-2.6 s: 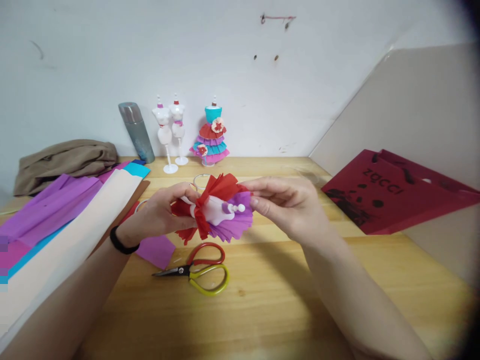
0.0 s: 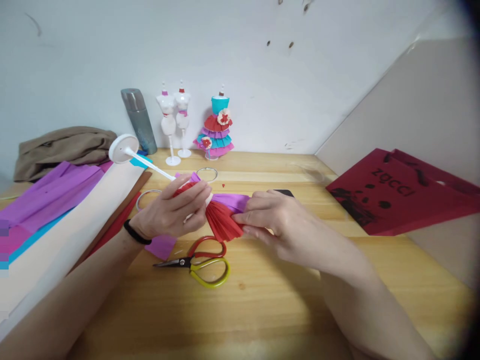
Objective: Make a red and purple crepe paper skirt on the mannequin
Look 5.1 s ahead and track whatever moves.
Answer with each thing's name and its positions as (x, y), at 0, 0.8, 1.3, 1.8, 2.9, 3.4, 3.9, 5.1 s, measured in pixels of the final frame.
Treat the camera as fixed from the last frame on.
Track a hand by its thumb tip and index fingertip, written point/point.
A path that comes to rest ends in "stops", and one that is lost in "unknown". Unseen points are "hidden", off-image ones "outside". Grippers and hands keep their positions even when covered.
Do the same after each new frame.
white mannequin with red and purple crepe paper: (205, 203) (203, 196) (201, 196) (199, 197) (217, 193) (210, 188) (203, 185) (211, 190)
left hand: (201, 208)/(208, 206) (196, 200)/(208, 203) (196, 199)/(206, 203) (197, 197)/(204, 198) (228, 197)/(210, 192) (222, 186)/(201, 185) (215, 179)/(207, 184) (219, 185)/(210, 187)

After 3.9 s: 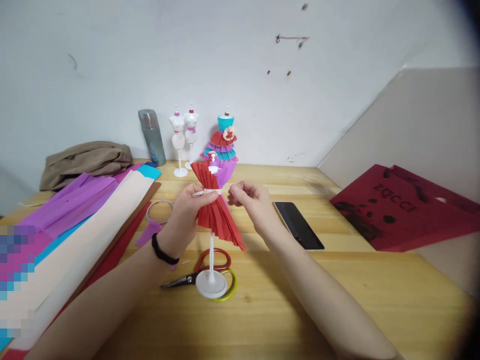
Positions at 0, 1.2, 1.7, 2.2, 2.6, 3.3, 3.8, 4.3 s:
white mannequin with red and purple crepe paper: (213, 198) (220, 202) (221, 202) (221, 202) (219, 201) (211, 199) (201, 217) (201, 220)
left hand: (224, 193)/(216, 197) (227, 198)/(219, 199) (226, 195)/(217, 202) (224, 197)/(214, 201) (223, 198)/(211, 200) (157, 153)/(152, 142) (182, 169)/(188, 167) (190, 173)/(198, 174)
right hand: (228, 186)/(230, 196) (223, 196)/(224, 204) (221, 194)/(225, 202) (221, 197)/(218, 200) (217, 197)/(216, 200) (216, 203)/(215, 205) (200, 216)/(200, 217) (200, 225)/(197, 215)

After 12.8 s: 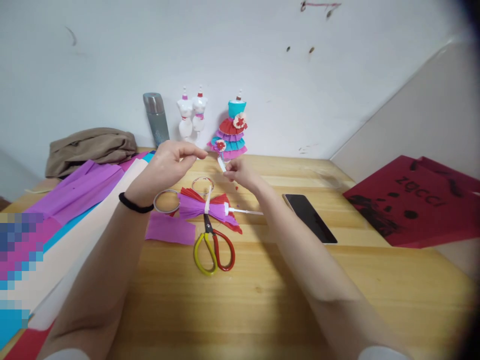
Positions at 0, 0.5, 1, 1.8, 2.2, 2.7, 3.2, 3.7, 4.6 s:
thin white tape roll: (222, 165) (235, 159) (238, 148) (229, 164) (245, 160) (233, 160) (238, 166) (243, 170) (243, 165)
left hand: (197, 156)/(206, 158) (218, 175)/(223, 179) (232, 169)/(230, 164) (226, 155)/(222, 171) (226, 162)/(225, 165) (242, 175)/(243, 177) (231, 179)/(236, 187) (225, 171)/(240, 162) (226, 170)/(233, 159)
right hand: (226, 174)/(225, 177) (245, 153)/(247, 157) (245, 154)/(250, 156) (238, 169)/(237, 181) (267, 156)/(261, 170) (245, 166)/(243, 181) (259, 159)/(250, 156) (255, 161)/(253, 174) (256, 155)/(258, 171)

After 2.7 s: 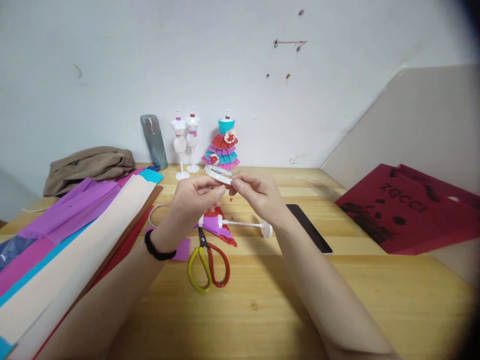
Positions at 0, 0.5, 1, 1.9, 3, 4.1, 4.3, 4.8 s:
thin white tape roll: (221, 176) (226, 181) (231, 184) (231, 180) (230, 184) stops
left hand: (228, 190)/(230, 191) (220, 193)/(225, 200) (214, 186)/(228, 177) (216, 185)/(222, 174) (214, 184)/(221, 174) (214, 189)/(216, 196) (211, 190)/(210, 197) (214, 200)/(216, 201)
right hand: (231, 181)/(231, 195) (244, 175)/(236, 172) (241, 176)/(241, 188) (242, 171)/(244, 185) (240, 173)/(245, 187) (235, 177)/(242, 192) stops

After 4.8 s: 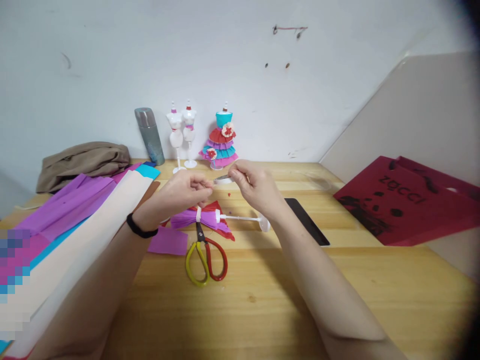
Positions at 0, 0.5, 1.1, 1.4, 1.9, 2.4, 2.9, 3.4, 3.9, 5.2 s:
thin white tape roll: (225, 179) (225, 180) (226, 179) (228, 182) (215, 179) (212, 177) (215, 176) (213, 175) (217, 186) hidden
left hand: (210, 194)/(212, 195) (211, 198)/(202, 202) (219, 186)/(218, 192) (220, 186)/(217, 192) (210, 189)/(205, 198) (208, 189)/(204, 199) (207, 187)/(206, 194) (199, 179)/(198, 186) (207, 189)/(206, 193) unknown
right hand: (231, 170)/(237, 183) (230, 172)/(237, 184) (232, 169)/(238, 182) (234, 166)/(237, 180) (226, 182)/(223, 179) (226, 184)/(224, 184) (237, 181)/(224, 173) (246, 162)/(236, 158) (229, 183)/(223, 192) unknown

